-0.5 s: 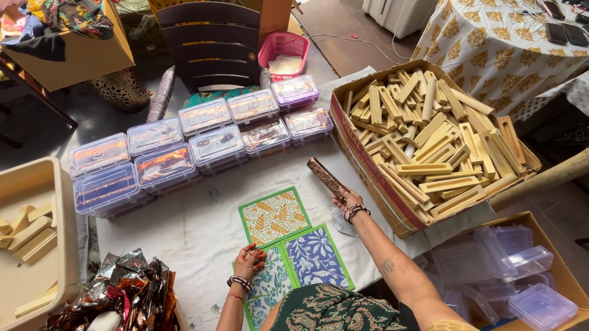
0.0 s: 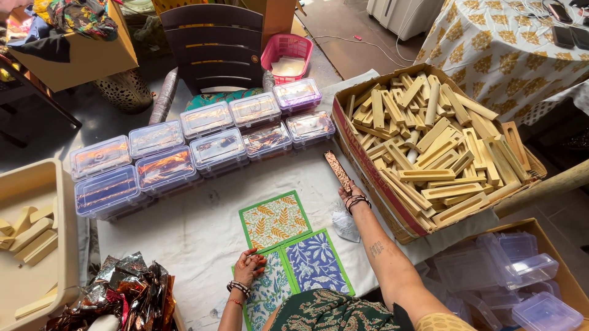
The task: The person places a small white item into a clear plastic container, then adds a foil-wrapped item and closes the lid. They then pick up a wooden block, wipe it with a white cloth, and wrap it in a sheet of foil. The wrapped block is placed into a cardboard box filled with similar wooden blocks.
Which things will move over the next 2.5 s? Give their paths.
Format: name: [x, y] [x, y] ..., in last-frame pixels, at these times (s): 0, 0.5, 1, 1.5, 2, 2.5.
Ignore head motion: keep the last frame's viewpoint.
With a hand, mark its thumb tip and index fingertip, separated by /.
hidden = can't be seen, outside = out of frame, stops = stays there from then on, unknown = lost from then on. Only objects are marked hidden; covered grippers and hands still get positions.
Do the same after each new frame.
grooved wooden block: [427, 175] [427, 175] [427, 175] [427, 175] [427, 162] [432, 150]
right hand: [351, 179]/[346, 181] [359, 182]/[359, 186] [361, 201]/[362, 200] [389, 169]/[385, 165] [419, 167]/[418, 158] [423, 148]/[429, 141]

